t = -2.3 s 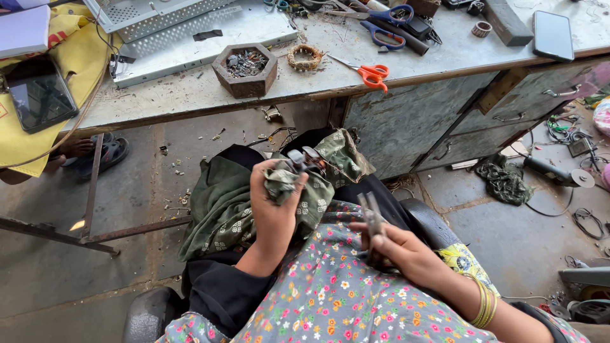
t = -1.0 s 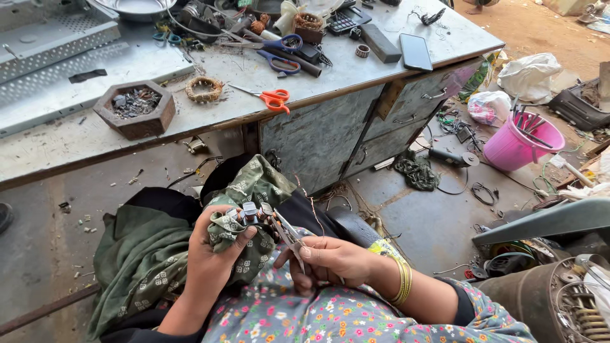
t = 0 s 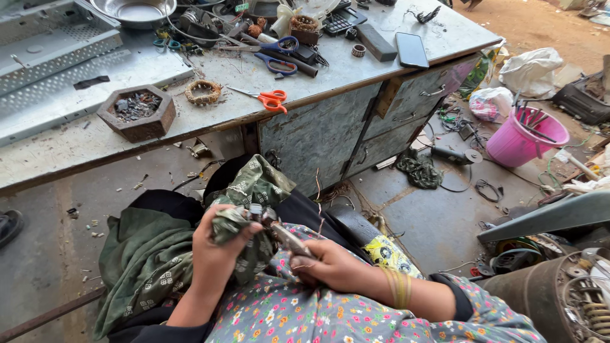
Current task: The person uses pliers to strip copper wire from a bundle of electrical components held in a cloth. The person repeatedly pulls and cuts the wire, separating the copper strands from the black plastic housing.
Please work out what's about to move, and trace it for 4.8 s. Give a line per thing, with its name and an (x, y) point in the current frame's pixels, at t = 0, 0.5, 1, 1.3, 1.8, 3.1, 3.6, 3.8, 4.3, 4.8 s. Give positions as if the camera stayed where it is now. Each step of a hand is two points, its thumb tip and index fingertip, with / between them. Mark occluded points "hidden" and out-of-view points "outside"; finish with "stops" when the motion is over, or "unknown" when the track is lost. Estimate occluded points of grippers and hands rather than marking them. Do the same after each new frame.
metal needle-nose pliers: (294, 243) (306, 230) (315, 231) (315, 231) (312, 267) (304, 243) (295, 247) (291, 238) stops
motor stator with copper coils: (259, 215) (270, 230) (267, 228) (271, 240) (244, 274) (263, 221) (259, 222) (248, 227) (252, 224) (244, 214)
green patterned cloth: (248, 233) (239, 241) (236, 242) (235, 245) (212, 251) (247, 244) (243, 240) (234, 240) (241, 238) (234, 241)
left hand: (259, 227)/(244, 216) (269, 246)/(250, 221) (264, 241)/(247, 222) (271, 257)/(256, 232) (161, 262)/(235, 247) (235, 211)/(245, 207) (234, 212)/(237, 204) (226, 213)/(232, 205) (227, 211)/(242, 210) (213, 204)/(220, 204)
right hand: (294, 261)/(298, 268) (306, 244)/(307, 261) (312, 246)/(315, 260) (314, 248)/(315, 257) (305, 277)/(304, 265) (303, 259)/(308, 275) (295, 263)/(298, 275) (293, 253)/(296, 266) (293, 260)/(283, 265) (298, 254)/(289, 262)

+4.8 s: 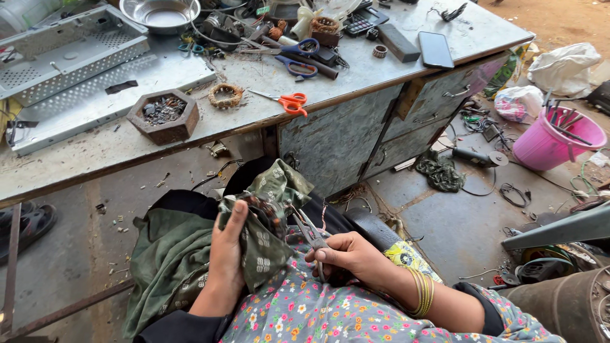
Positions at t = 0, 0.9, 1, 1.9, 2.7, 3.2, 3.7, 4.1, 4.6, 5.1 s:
metal needle-nose pliers: (315, 239) (318, 254) (315, 253) (330, 291) (317, 281) (328, 251) (333, 243) (331, 236) (318, 233) (319, 239)
motor stator with copper coils: (267, 212) (236, 220) (237, 234) (253, 301) (264, 285) (284, 239) (271, 218) (260, 207) (272, 220) (273, 211)
green patterned cloth: (257, 238) (238, 250) (233, 257) (231, 238) (258, 225) (262, 215) (253, 235) (244, 232) (256, 234) (261, 235)
left hand: (238, 202)/(243, 202) (174, 236)/(201, 218) (161, 252)/(202, 226) (217, 329)/(233, 299) (234, 332)/(250, 266) (277, 259)/(261, 226) (266, 223)/(252, 211) (247, 212)/(237, 204) (262, 228)/(252, 210) (240, 203)/(257, 201)
right hand: (320, 253)/(310, 260) (332, 265)/(311, 256) (335, 272)/(311, 258) (352, 298)/(326, 278) (329, 300)/(303, 280) (324, 264)/(328, 270) (332, 258)/(332, 255) (334, 251)/(334, 253) (328, 246)/(328, 264) (321, 262)/(325, 270)

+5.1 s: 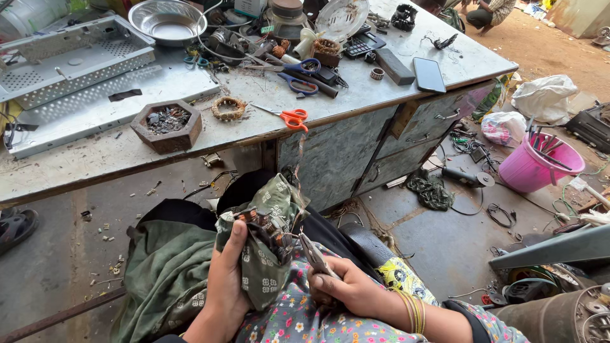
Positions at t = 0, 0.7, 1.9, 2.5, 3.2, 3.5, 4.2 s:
metal needle-nose pliers: (315, 257) (318, 250) (311, 272) (320, 264) (322, 262) (316, 268) (312, 264)
motor stator with copper coils: (270, 229) (282, 239) (260, 239) (260, 236) (260, 239) (262, 238) (279, 251)
green patterned cloth: (257, 252) (261, 260) (249, 264) (253, 260) (252, 263) (255, 263) (260, 269)
left hand: (238, 221)/(253, 218) (251, 224)/(280, 229) (228, 230)/(244, 223) (227, 229)/(244, 221) (229, 233)/(237, 221) (233, 234)/(238, 221) (249, 241)/(252, 229)
right hand: (317, 281)/(319, 289) (321, 274)/(320, 287) (314, 290)/(293, 280) (316, 279)/(296, 272) stops

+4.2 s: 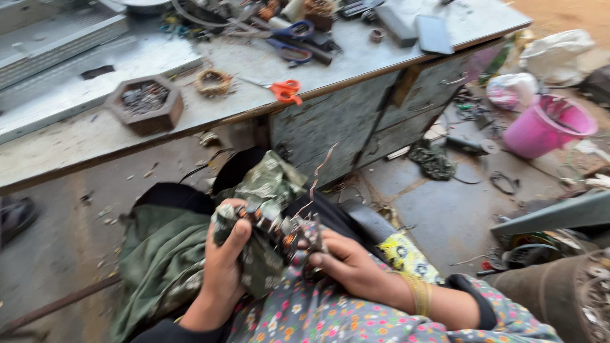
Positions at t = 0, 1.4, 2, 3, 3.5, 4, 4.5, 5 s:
metal needle-nose pliers: (313, 242) (313, 236) (313, 241) (312, 256) (319, 251) (313, 254) (322, 221) (318, 213)
motor stator with copper coils: (276, 230) (279, 225) (278, 238) (282, 250) (274, 238) (274, 243) (270, 237) (288, 230)
green patterned cloth: (257, 248) (265, 248) (259, 258) (262, 253) (256, 255) (254, 254) (250, 253) (260, 232)
left hand: (244, 219)/(248, 206) (269, 236)/(253, 215) (257, 245)/(253, 220) (249, 205)/(286, 224) (220, 209)/(275, 214) (256, 231)/(248, 222) (242, 216)/(246, 209) (286, 244)/(273, 221)
right hand: (314, 256)/(299, 248) (317, 253)/(302, 248) (316, 258)/(307, 265) (321, 271)/(320, 294) (327, 277)/(325, 295) (318, 279)/(317, 295) (322, 241)/(323, 265) (325, 225)/(321, 252)

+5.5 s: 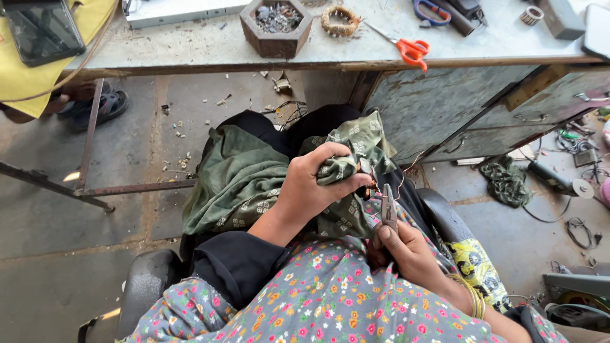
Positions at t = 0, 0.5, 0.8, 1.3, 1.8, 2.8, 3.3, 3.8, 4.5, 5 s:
metal needle-nose pliers: (389, 212) (410, 202) (417, 200) (422, 205) (412, 206) (408, 213) (408, 208) (408, 203) (390, 209) (393, 210)
motor stator with copper coils: (365, 176) (380, 194) (367, 190) (375, 183) (367, 190) (357, 201) (363, 183) (360, 176) (358, 171) (361, 166)
green patterned cloth: (341, 181) (352, 200) (353, 184) (345, 185) (343, 185) (343, 173) (343, 168) (338, 165) stops
left hand: (365, 182)/(348, 159) (366, 210)/(363, 189) (354, 214)/(356, 184) (350, 199)/(352, 177) (336, 167)/(349, 165) (349, 213)/(354, 193) (354, 194)/(356, 175) (352, 186)/(350, 167) (351, 185)/(351, 165) (350, 180)/(348, 155)
right hand: (386, 229)/(380, 244) (400, 220)/(391, 217) (414, 228)/(395, 211) (426, 234)/(404, 225) (421, 229)/(394, 229) (430, 223)/(395, 238) (431, 216)/(397, 226) (430, 216)/(387, 208) (401, 230)/(372, 211) (401, 227)/(374, 211)

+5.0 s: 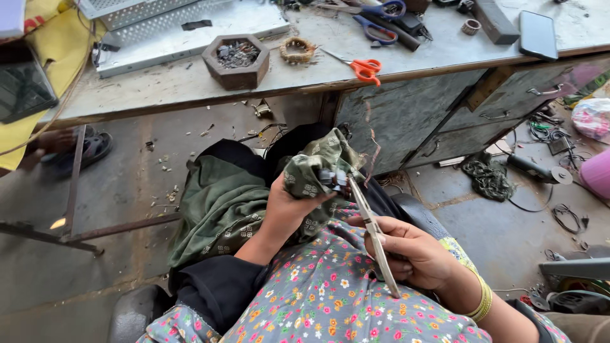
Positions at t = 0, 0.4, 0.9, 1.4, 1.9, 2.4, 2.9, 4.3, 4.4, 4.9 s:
metal needle-nose pliers: (370, 219) (371, 219) (370, 219) (367, 220) (373, 213) (375, 219) (390, 220) (385, 209) (381, 209) (380, 202)
motor stator with copper coils: (335, 180) (336, 178) (339, 186) (338, 199) (345, 199) (340, 193) (356, 198) (308, 158) (295, 148) (291, 154)
green patterned cloth: (310, 179) (307, 180) (311, 183) (315, 190) (317, 187) (313, 189) (319, 184) (297, 189) (291, 185) (292, 188)
left hand: (327, 195)/(321, 171) (328, 192)/(323, 173) (325, 198)/(318, 178) (321, 204)/(319, 185) (337, 215)/(329, 183) (330, 193)/(325, 176) (347, 207)/(338, 182) (306, 162)/(296, 150) (290, 153)/(285, 146) (277, 161)/(274, 154)
right hand: (379, 235)/(353, 222) (382, 235)/(357, 223) (380, 238)/(359, 223) (385, 238)/(354, 219) (385, 228)/(386, 253) (373, 232)/(369, 236) (380, 230)/(382, 226) (395, 236)/(387, 251) (393, 232)/(386, 247) (387, 219)/(363, 223)

